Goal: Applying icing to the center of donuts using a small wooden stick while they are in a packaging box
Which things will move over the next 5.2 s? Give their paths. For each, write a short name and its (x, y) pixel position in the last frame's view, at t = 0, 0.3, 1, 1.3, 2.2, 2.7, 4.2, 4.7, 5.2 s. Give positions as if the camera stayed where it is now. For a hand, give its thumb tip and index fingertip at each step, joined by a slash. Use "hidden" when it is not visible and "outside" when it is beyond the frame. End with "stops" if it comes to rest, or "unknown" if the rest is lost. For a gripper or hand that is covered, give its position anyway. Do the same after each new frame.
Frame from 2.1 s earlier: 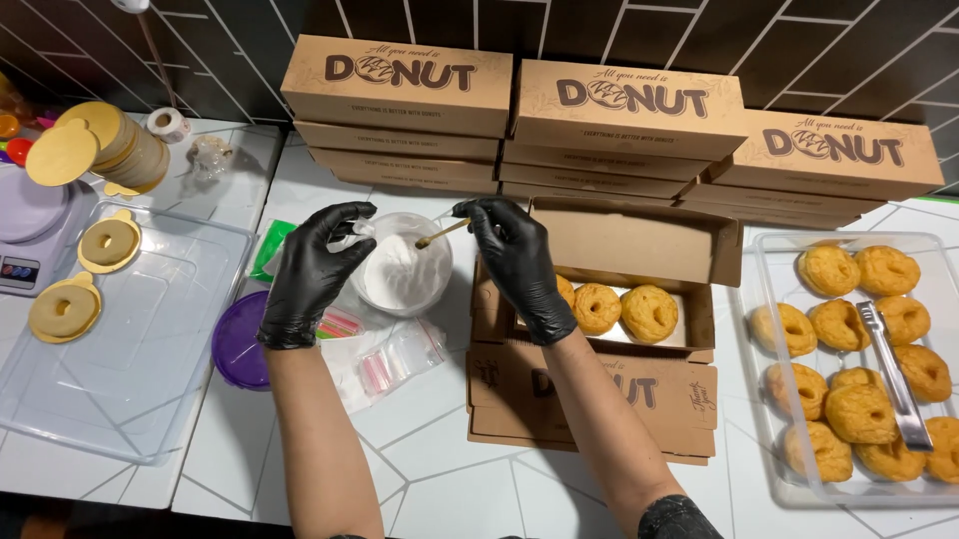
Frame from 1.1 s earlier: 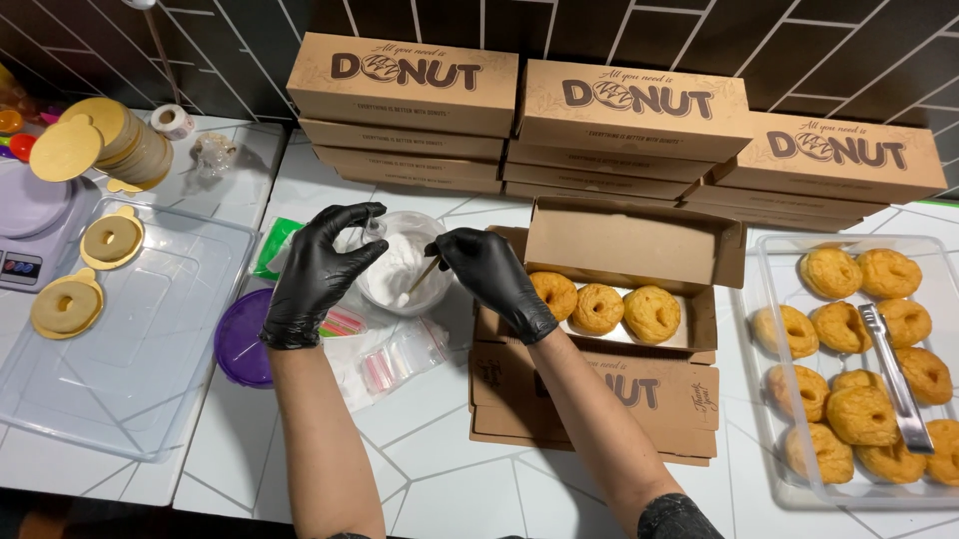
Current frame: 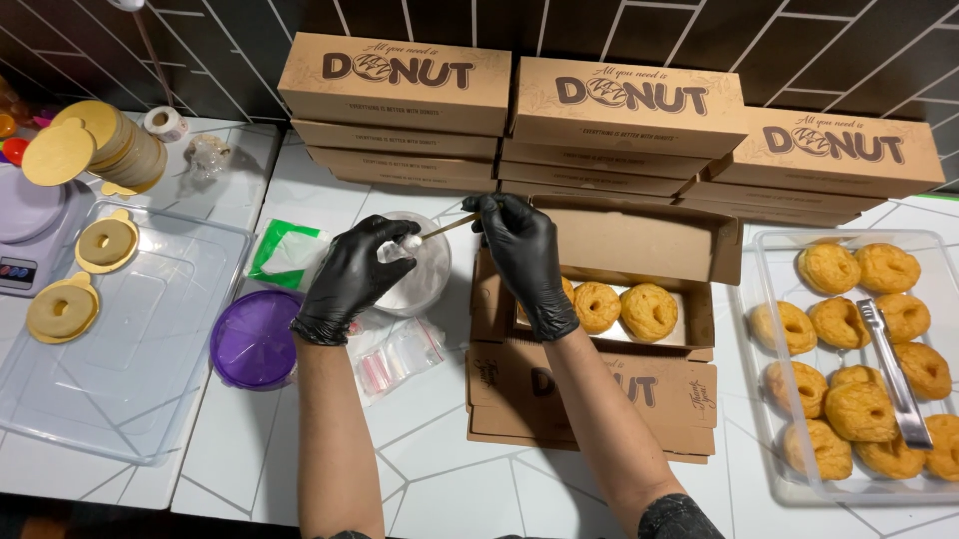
small gold spoon: (448, 226) (427, 240) (436, 226) (444, 217) (445, 215) (448, 210) (425, 276) (441, 239) (457, 222)
small clear plastic bag: (396, 249) (403, 245) (398, 243) (401, 239) (399, 237) (400, 233) (368, 227) (367, 230) (395, 241)
left hand: (415, 263)/(418, 228) (423, 258)/(423, 224) (429, 259)/(430, 219) (426, 255)/(429, 208) (425, 245)/(412, 188) (428, 241)/(415, 190) (398, 241)/(382, 195) (388, 244)/(381, 203) (410, 257)/(414, 228)
right hand: (482, 198)/(469, 202) (443, 225)/(437, 217) (461, 203)/(450, 204) (479, 197)/(463, 195) (493, 191)/(472, 196) (496, 190)/(476, 193) (431, 247)/(429, 263) (474, 206)/(459, 215) (495, 187)/(479, 197)

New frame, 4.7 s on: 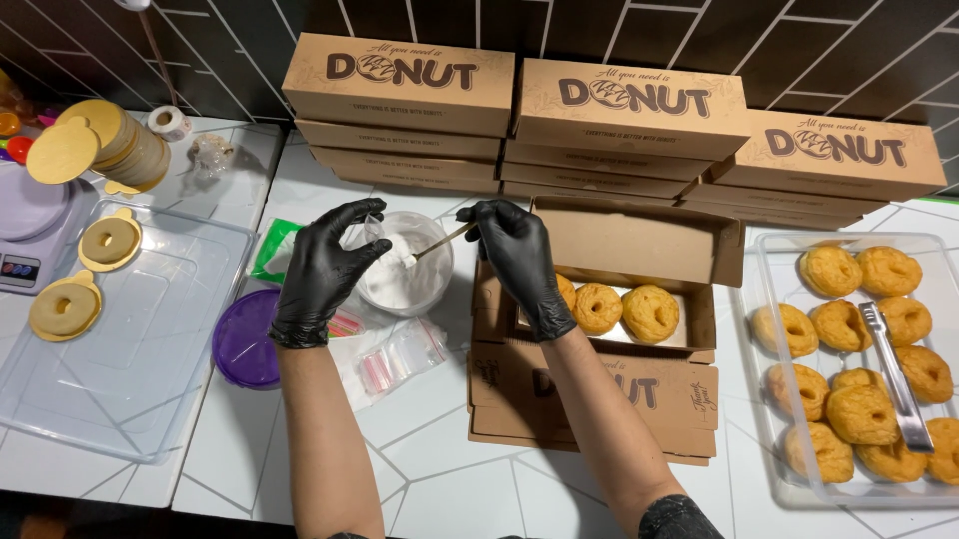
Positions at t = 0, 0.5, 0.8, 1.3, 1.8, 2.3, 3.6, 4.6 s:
small gold spoon: (444, 240) (460, 222) (453, 224) (437, 227) (438, 253) (423, 276) (449, 225) (452, 228)
small clear plastic bag: (370, 231) (398, 241) (402, 246) (402, 237) (379, 231) (376, 229) (398, 247) (385, 237)
left hand: (390, 245)/(384, 203) (412, 258)/(416, 229) (425, 257)/(421, 229) (418, 251)/(422, 218) (396, 243)/(394, 208) (391, 241)/(390, 207) (417, 257)/(420, 227) (397, 252)/(402, 218)
right hand: (477, 206)/(462, 216) (498, 188)/(482, 198) (492, 193)/(476, 201) (464, 213)/(456, 212) (441, 234)/(438, 236) (428, 251)/(430, 264) (482, 196)/(473, 197) (481, 199)/(471, 203)

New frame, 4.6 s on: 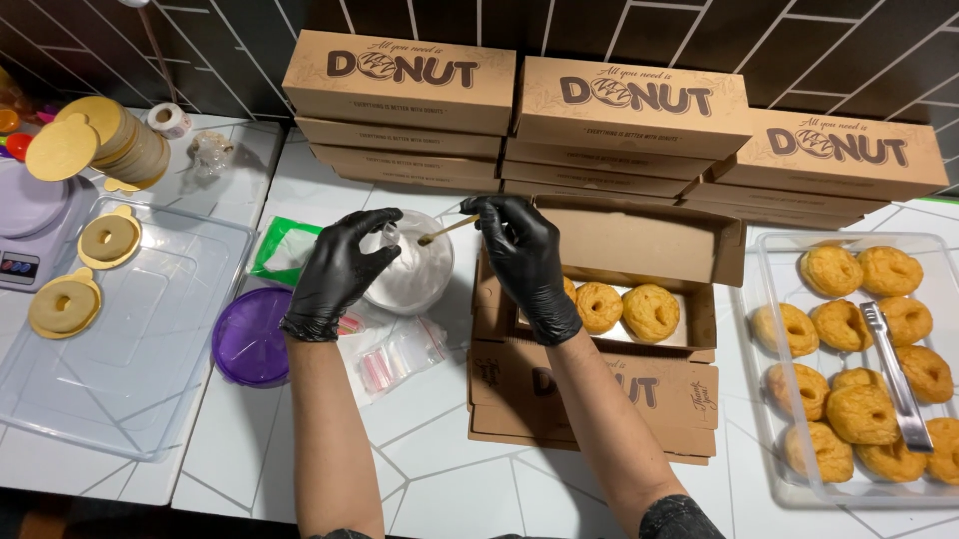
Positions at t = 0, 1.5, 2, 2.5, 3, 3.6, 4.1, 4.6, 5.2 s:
small gold spoon: (453, 226) (419, 260) (418, 264) (454, 220) (448, 225) (439, 225) (442, 225) (454, 221) (453, 214)
small clear plastic bag: (385, 235) (368, 230) (368, 230) (391, 238) (399, 241) (405, 239) (405, 246) (416, 245) (391, 233)
left hand: (397, 250)/(402, 216) (386, 243)/(382, 203) (385, 244)/(383, 203) (400, 251)/(408, 217) (411, 255)/(419, 220) (425, 255)/(430, 212) (421, 266)/(426, 215) (422, 262)/(432, 230) (410, 249)/(407, 209)
right hand: (481, 198)/(471, 201) (426, 247)/(419, 245) (444, 233)/(430, 240) (499, 194)/(480, 198) (478, 197)/(469, 198) (457, 213)/(447, 207) (464, 210)/(450, 206) (493, 196)/(476, 201) (496, 197)/(481, 199)

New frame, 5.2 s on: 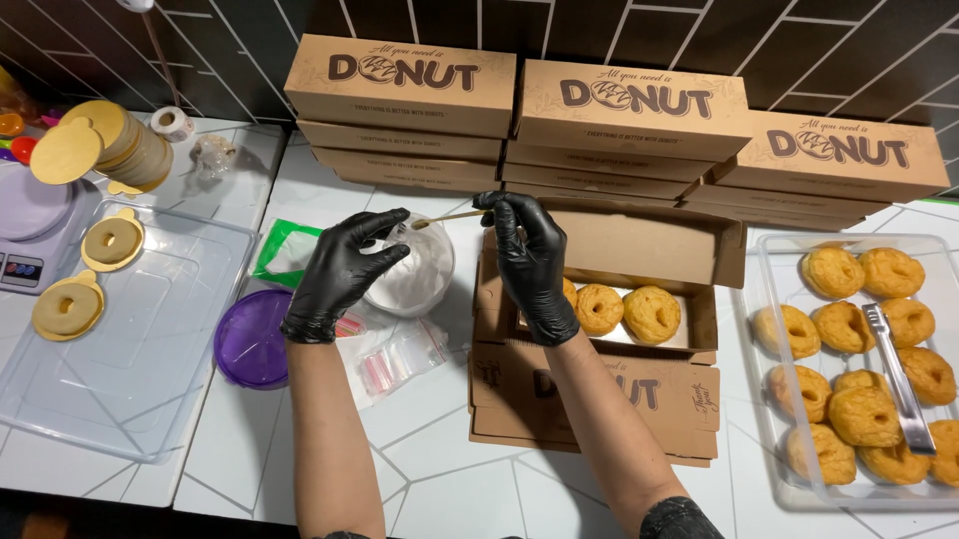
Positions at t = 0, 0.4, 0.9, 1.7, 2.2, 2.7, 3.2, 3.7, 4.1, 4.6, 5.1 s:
small gold spoon: (454, 216) (439, 260) (434, 277) (460, 227) (452, 230) (426, 247) (427, 240) (439, 253) (426, 284) (443, 243) (450, 229)
small clear plastic bag: (393, 235) (371, 225) (369, 223) (385, 244) (403, 253) (411, 244) (406, 242) (374, 232) (374, 232) (379, 236) (403, 249)
left hand: (411, 250)/(408, 211) (393, 245)/(381, 198) (391, 241)/(377, 195) (399, 263)/(402, 224) (416, 274)/(422, 232) (433, 266)/(431, 211) (424, 262)/(422, 214) (391, 249)/(384, 212) (390, 248)/(383, 209) (394, 252)/(389, 214) (418, 267)/(421, 226)
right hand: (497, 199)/(482, 201) (440, 242)/(438, 241) (436, 245)/(433, 253) (503, 194)/(483, 204) (491, 198)/(474, 206) (448, 234)/(438, 239) (456, 227)/(446, 226) (442, 235)/(439, 236) (430, 258)/(426, 272) (478, 208)/(461, 219) (491, 195)/(470, 206)

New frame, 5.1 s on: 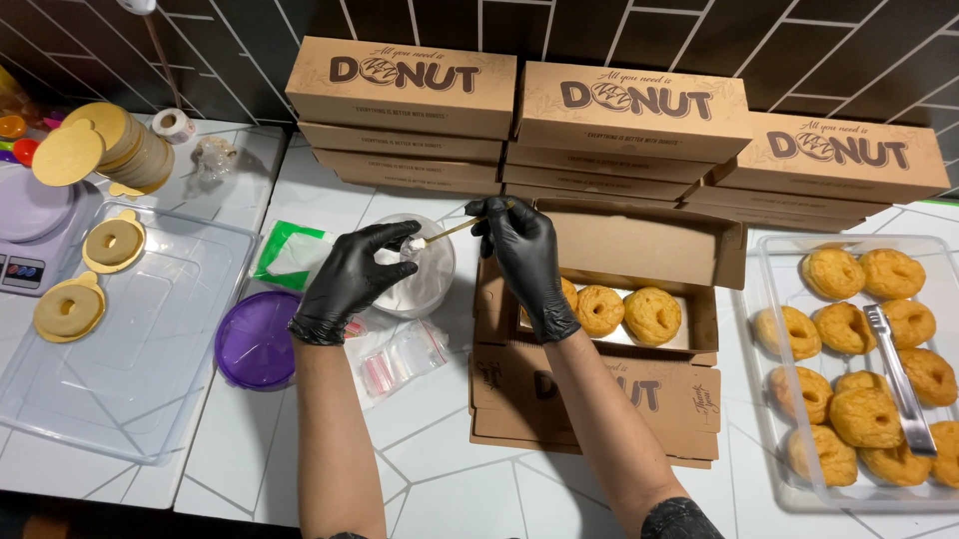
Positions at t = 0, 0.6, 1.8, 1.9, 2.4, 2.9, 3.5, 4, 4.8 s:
small gold spoon: (451, 231) (423, 244) (447, 232) (451, 233) (429, 286) (442, 248) (437, 229) (442, 241) (432, 261)
small clear plastic bag: (405, 250) (408, 246) (394, 241) (385, 238) (384, 238) (376, 237) (402, 243) (382, 239) (374, 238)
left hand: (420, 269)/(422, 228) (423, 265)/(424, 220) (409, 261)/(407, 219) (400, 258)/(397, 216) (401, 256)/(396, 216) (391, 254)/(388, 212) (412, 265)/(412, 213) (393, 261)/(391, 209) (385, 260)/(383, 206)
right hand: (492, 197)/(471, 208) (445, 236)/(435, 232) (475, 209)/(461, 215) (472, 209)/(462, 215) (429, 261)/(428, 273) (475, 212)/(459, 227) (468, 207)/(453, 208) (448, 221)/(446, 222) (461, 224)/(445, 237)

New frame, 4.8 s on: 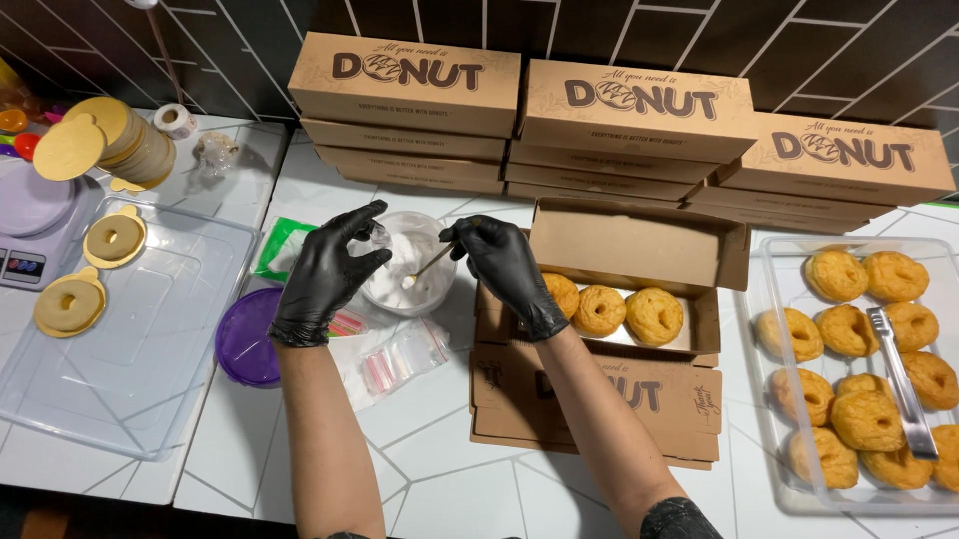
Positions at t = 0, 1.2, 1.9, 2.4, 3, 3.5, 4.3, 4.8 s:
small gold spoon: (435, 259) (429, 232) (429, 284) (433, 260) (456, 226) (428, 242) (436, 270) (436, 263)
small clear plastic bag: (376, 235) (402, 236) (379, 230) (374, 231) (401, 243) (411, 241) (382, 235) (380, 235)
left hand: (387, 258)/(385, 203) (409, 259)/(413, 206) (389, 252)/(389, 197) (385, 251)/(382, 198) (406, 263)/(413, 213) (419, 262)/(425, 213) (390, 254)/(389, 203) (387, 256)/(388, 203)
right hand: (464, 223)/(447, 235) (456, 221)/(449, 220) (424, 261)/(426, 274) (458, 224)/(442, 236) (491, 199)/(474, 207) (447, 229)/(437, 227) (435, 248)/(435, 253) (455, 222)/(445, 238)

